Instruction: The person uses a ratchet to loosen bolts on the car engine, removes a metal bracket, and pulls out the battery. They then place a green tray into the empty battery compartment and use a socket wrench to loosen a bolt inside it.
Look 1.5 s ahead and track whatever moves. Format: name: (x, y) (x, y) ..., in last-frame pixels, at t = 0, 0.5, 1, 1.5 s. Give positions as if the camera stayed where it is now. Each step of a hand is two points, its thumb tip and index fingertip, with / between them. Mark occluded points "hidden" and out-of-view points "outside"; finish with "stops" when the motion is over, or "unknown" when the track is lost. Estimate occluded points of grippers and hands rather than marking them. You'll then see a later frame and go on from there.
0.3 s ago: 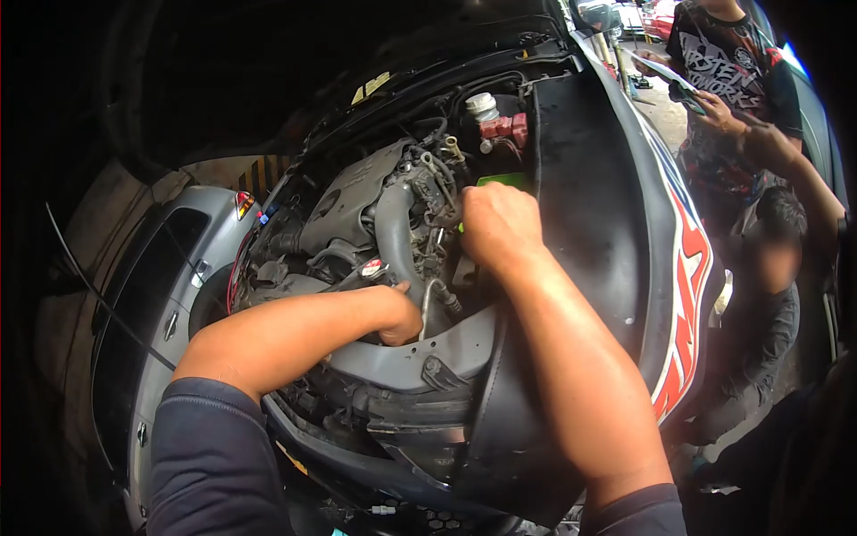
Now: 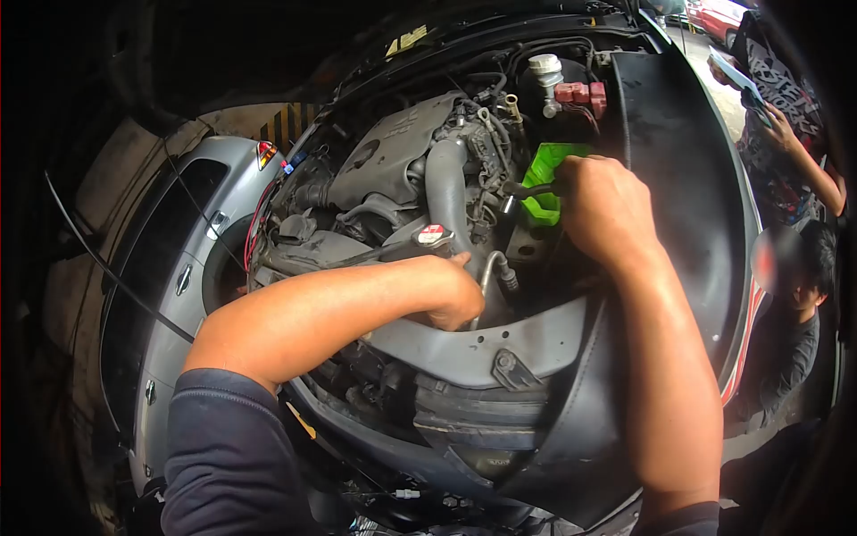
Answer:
metal ratchet wrench with socket: (544, 189) (535, 179) (534, 181) (557, 109)
left hand: (444, 325)/(449, 320) (470, 306)/(483, 304) (459, 264)/(463, 258) (481, 193)/(495, 177)
right hand: (577, 198)/(569, 183) (577, 192)/(564, 168) (559, 186)/(550, 162) (586, 138)/(597, 114)

